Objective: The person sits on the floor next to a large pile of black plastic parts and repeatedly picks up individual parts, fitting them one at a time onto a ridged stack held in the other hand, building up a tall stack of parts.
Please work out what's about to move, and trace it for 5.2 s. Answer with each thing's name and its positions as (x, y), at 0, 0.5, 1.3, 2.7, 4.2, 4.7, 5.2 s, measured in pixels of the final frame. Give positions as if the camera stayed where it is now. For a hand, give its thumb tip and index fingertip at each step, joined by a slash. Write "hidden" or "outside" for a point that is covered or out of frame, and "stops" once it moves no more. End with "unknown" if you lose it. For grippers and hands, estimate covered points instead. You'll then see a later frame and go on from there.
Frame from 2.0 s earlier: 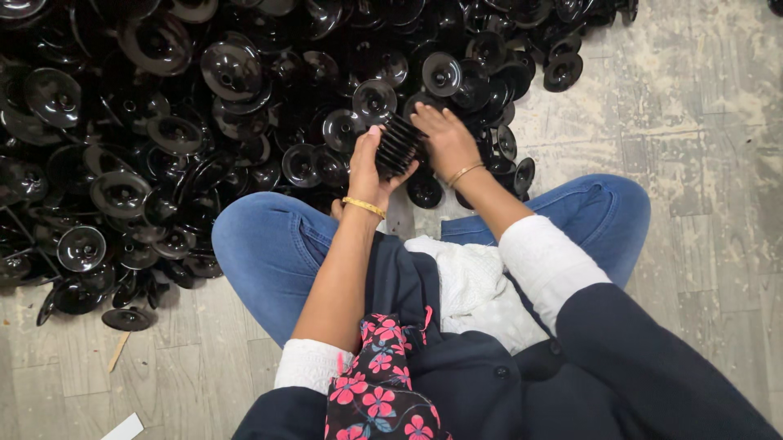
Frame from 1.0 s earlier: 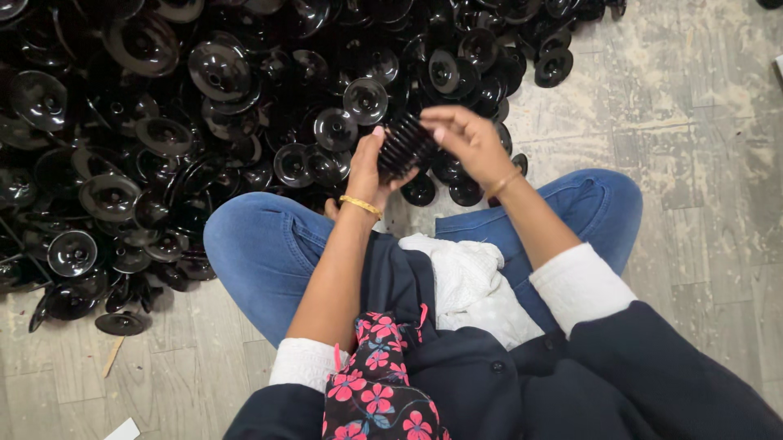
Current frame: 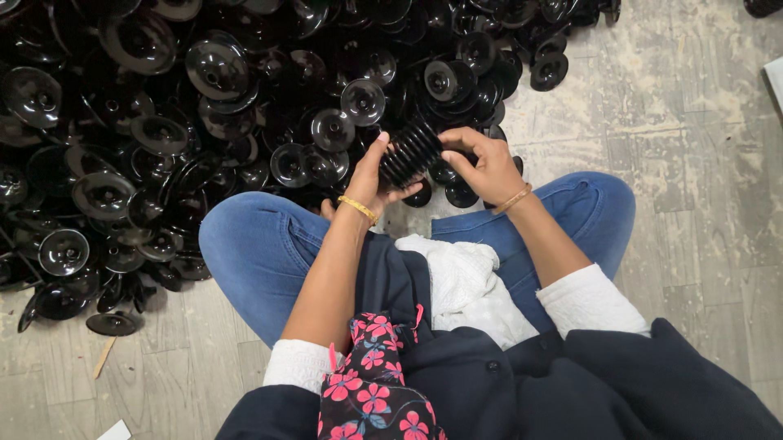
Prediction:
ridged stack of black plastic discs: (410, 152) (412, 153) (414, 152) (569, 120) (749, 5) stops
left hand: (381, 133)/(404, 149) (380, 130)/(411, 150) (385, 132)/(410, 145) (391, 149)/(406, 144) (402, 153)/(407, 149) (400, 146)/(399, 137) (408, 146)/(411, 141)
right hand: (446, 156)/(441, 139) (443, 156)/(446, 138) (424, 170)/(438, 128) (550, 170)/(545, 155) (511, 130)/(511, 126) (432, 169)/(436, 152) (453, 161)/(464, 131)

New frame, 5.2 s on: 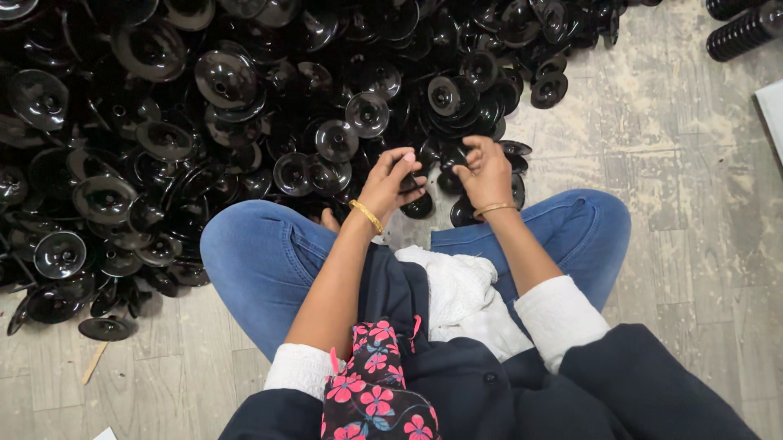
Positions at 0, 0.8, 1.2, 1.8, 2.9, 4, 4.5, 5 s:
glossy black plastic disc: (417, 204) (412, 203) (430, 197) (426, 172) hidden hidden hidden hidden
left hand: (409, 157)/(412, 152) (394, 148)/(396, 140) (405, 153)/(404, 148) (416, 164)/(414, 156) (413, 160)/(412, 149) (412, 157)/(417, 152) (411, 157)/(417, 154) (416, 159)/(417, 147)
right hand: (452, 172)/(464, 143) (420, 213)/(420, 191) (429, 209)/(433, 193) (436, 182)/(429, 168) (479, 190)/(482, 164) (437, 178)/(428, 161) (434, 194)/(423, 168) (433, 186)/(430, 155)

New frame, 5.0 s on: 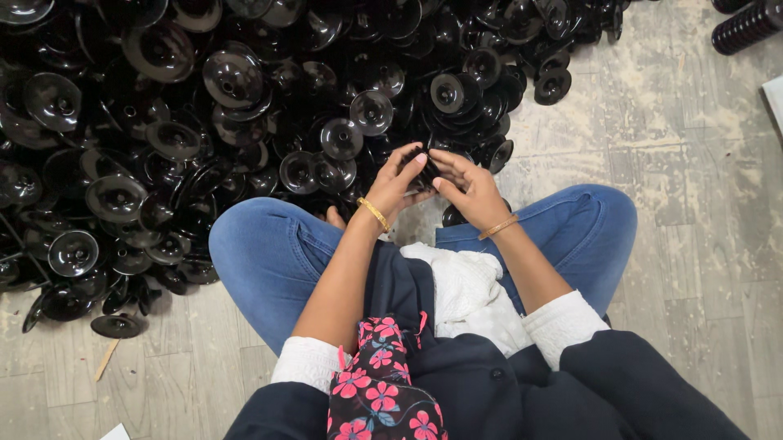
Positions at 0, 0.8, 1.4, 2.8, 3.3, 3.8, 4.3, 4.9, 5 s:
left hand: (420, 157)/(421, 145) (419, 155)/(425, 141) (414, 152)/(423, 145) (402, 151)/(419, 146) (402, 150)/(419, 145) (404, 148)/(418, 152) (398, 142)/(429, 156) stops
right hand: (437, 183)/(434, 153) (440, 181)/(435, 155) (436, 188)/(433, 159) (456, 173)/(450, 159) (475, 176)/(469, 163) (451, 161)/(447, 149) (452, 169)/(447, 154) (450, 173)/(444, 157) (450, 175)/(444, 158)

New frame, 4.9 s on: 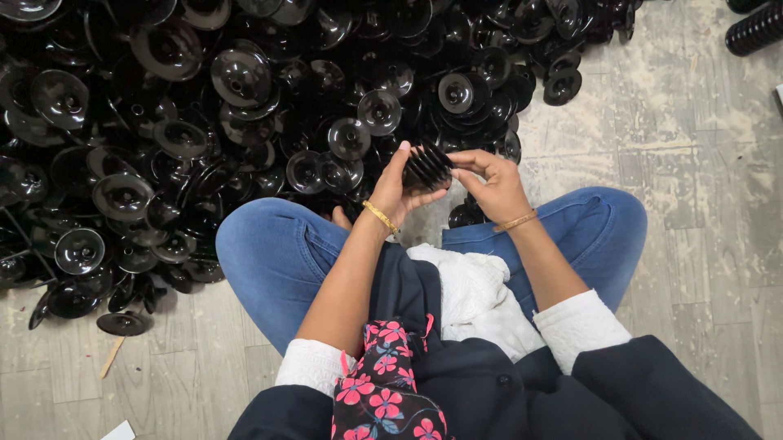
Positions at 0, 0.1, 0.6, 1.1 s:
left hand: (404, 141)/(431, 153) (406, 142)/(430, 148) (415, 146)/(434, 145) (418, 149)/(433, 147)

